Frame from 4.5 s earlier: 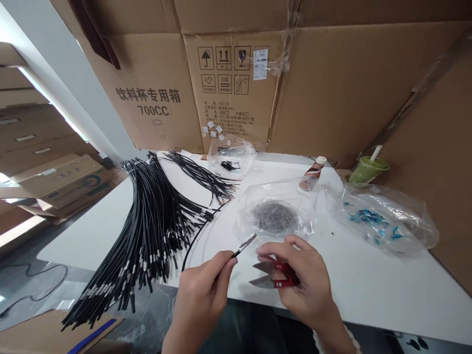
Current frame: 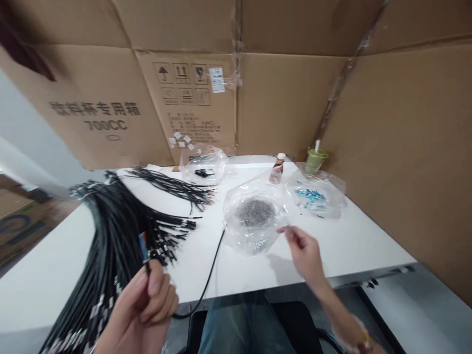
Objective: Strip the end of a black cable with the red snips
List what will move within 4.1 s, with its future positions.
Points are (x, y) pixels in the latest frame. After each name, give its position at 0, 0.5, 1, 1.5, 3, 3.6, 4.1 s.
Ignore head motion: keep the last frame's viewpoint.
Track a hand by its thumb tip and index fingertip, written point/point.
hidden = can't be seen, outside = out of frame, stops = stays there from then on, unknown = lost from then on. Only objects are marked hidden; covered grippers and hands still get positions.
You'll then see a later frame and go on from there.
black cable: (201, 298) outside outside outside (173, 343) (168, 342) (162, 289)
red snips: hidden (197, 308) (159, 272) (177, 284) (168, 271) (194, 298) (187, 326)
left hand: (149, 272)/(148, 302) (105, 345)/outside (122, 353)/outside outside outside (147, 341)/outside (117, 348)/(143, 338)
right hand: (283, 230)/(277, 232) (160, 327)/(154, 321) (108, 316)/(115, 312) (123, 313)/(118, 302) (134, 337)/(152, 309) (149, 329)/(173, 317) (151, 332)/(165, 335)

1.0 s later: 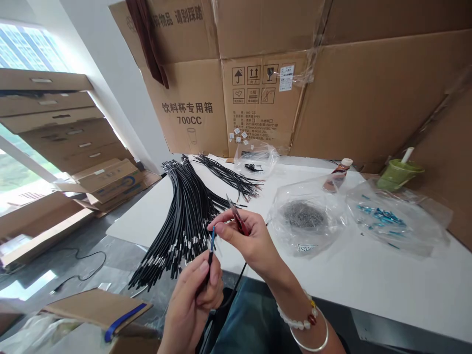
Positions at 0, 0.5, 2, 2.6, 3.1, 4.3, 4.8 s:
black cable: (239, 278) (243, 290) (240, 270) (236, 268) (231, 234) (235, 259) (233, 257)
red snips: (237, 217) (250, 229) (240, 222) (260, 246) (249, 266) (263, 270) (259, 277)
left hand: (209, 260)/(210, 287) (206, 263)/(201, 294) (222, 269)/(223, 302) (223, 261)/(226, 289) (206, 256)/(216, 261) (224, 285)/(225, 280) (224, 288)/(226, 276)
right hand: (211, 229)/(210, 231) (218, 232)/(214, 226) (221, 251)/(226, 243) (231, 250)/(242, 253) (227, 256)/(231, 265) (240, 270)/(240, 273) (234, 280)/(236, 281)

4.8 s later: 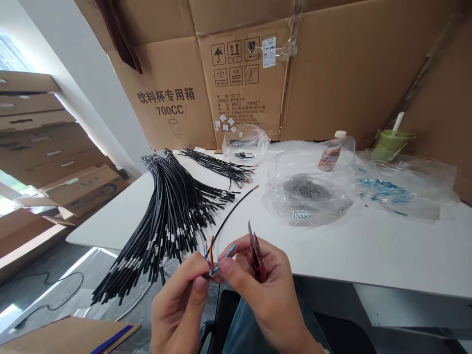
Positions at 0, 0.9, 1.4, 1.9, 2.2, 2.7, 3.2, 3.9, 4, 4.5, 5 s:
black cable: (218, 232) (208, 271) (202, 284) stops
red snips: (256, 253) (251, 255) (226, 261) stops
left hand: (207, 278)/(210, 260) (190, 264)/(201, 276) (190, 266)/(198, 280) (191, 264)/(200, 280) (189, 266)/(198, 277) (190, 263)/(200, 278) (189, 267)/(198, 279) (189, 267)/(200, 281) stops
right hand: (218, 259)/(223, 264) (237, 261)/(240, 256) (214, 266)/(221, 243) (211, 270)/(221, 248) stops

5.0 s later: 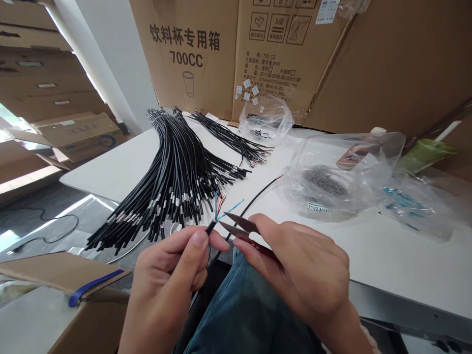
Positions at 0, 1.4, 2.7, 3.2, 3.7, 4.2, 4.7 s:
black cable: (217, 256) (220, 253) (217, 243) (213, 242) (208, 242) (184, 225) (177, 255)
red snips: (252, 235) (254, 236) (267, 245) (320, 178) (344, 147) (233, 226) (231, 250)
left hand: (204, 232)/(213, 253) (205, 233)/(216, 237) (210, 249)/(219, 236) unknown
right hand: (241, 240)/(247, 222) (247, 241)/(252, 224) (244, 244)/(237, 248) unknown

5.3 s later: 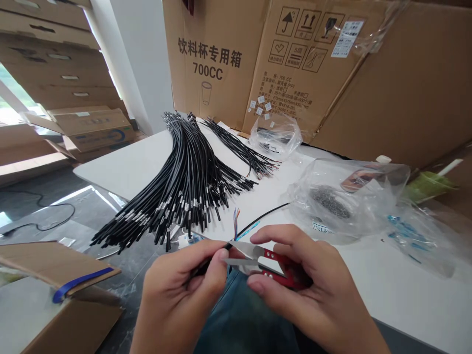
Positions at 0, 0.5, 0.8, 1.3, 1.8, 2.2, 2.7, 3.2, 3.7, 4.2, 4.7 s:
black cable: (206, 265) (206, 264) (207, 263) (204, 263) (207, 263) (206, 262) (205, 262) (205, 261) (205, 261) (206, 256) (214, 246)
red snips: (265, 264) (265, 267) (265, 265) (264, 262) (263, 262) (263, 259) (260, 260) (262, 261) (259, 261) (256, 259) (309, 235)
left hand: (225, 251)/(242, 269) (225, 252)/(245, 254) (223, 252)/(244, 249) (225, 248)/(247, 250) (231, 250)/(252, 247) (227, 249)/(248, 246) (227, 249)/(248, 244) (224, 246)/(247, 245) (227, 246)/(245, 246) (227, 244)/(245, 242) (226, 239)/(239, 254)
right hand: (240, 288)/(245, 252) (245, 289)/(242, 278) (247, 287)/(246, 281) (244, 279)/(236, 263) (245, 279)/(239, 273) (247, 277)/(238, 267) (242, 280)/(237, 267) (242, 277)/(239, 269) (242, 281)/(235, 267) (236, 277)/(231, 258) (287, 243)/(279, 231)

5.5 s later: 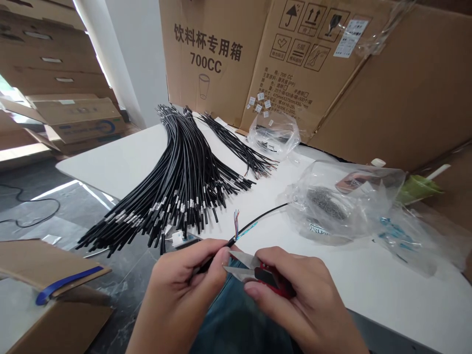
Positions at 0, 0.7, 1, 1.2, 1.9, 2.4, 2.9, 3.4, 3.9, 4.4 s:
black cable: (206, 265) (209, 261) (210, 261) (210, 260) (211, 257) (223, 242) (218, 259) (220, 258) (221, 253) (214, 255)
red snips: (258, 273) (256, 271) (254, 271) (252, 270) (298, 252) (355, 204) (300, 261) (288, 225) (311, 275) (325, 266)
left hand: (228, 254)/(248, 253) (229, 253)/(247, 249) (230, 256)/(244, 252) (229, 251)/(248, 246) (228, 253)/(241, 253) (238, 246)/(239, 249) (237, 242)/(238, 242) (230, 252)/(242, 260) (221, 252)/(227, 257) (220, 258)/(230, 258)
right hand: (244, 286)/(254, 280) (245, 287)/(251, 274) (252, 287)/(252, 276) (250, 287)/(251, 282) (293, 268)/(288, 263) (343, 192)/(361, 207) (269, 285)/(294, 270) (260, 230)/(257, 228) (260, 260)/(258, 274) (289, 280)/(283, 240)

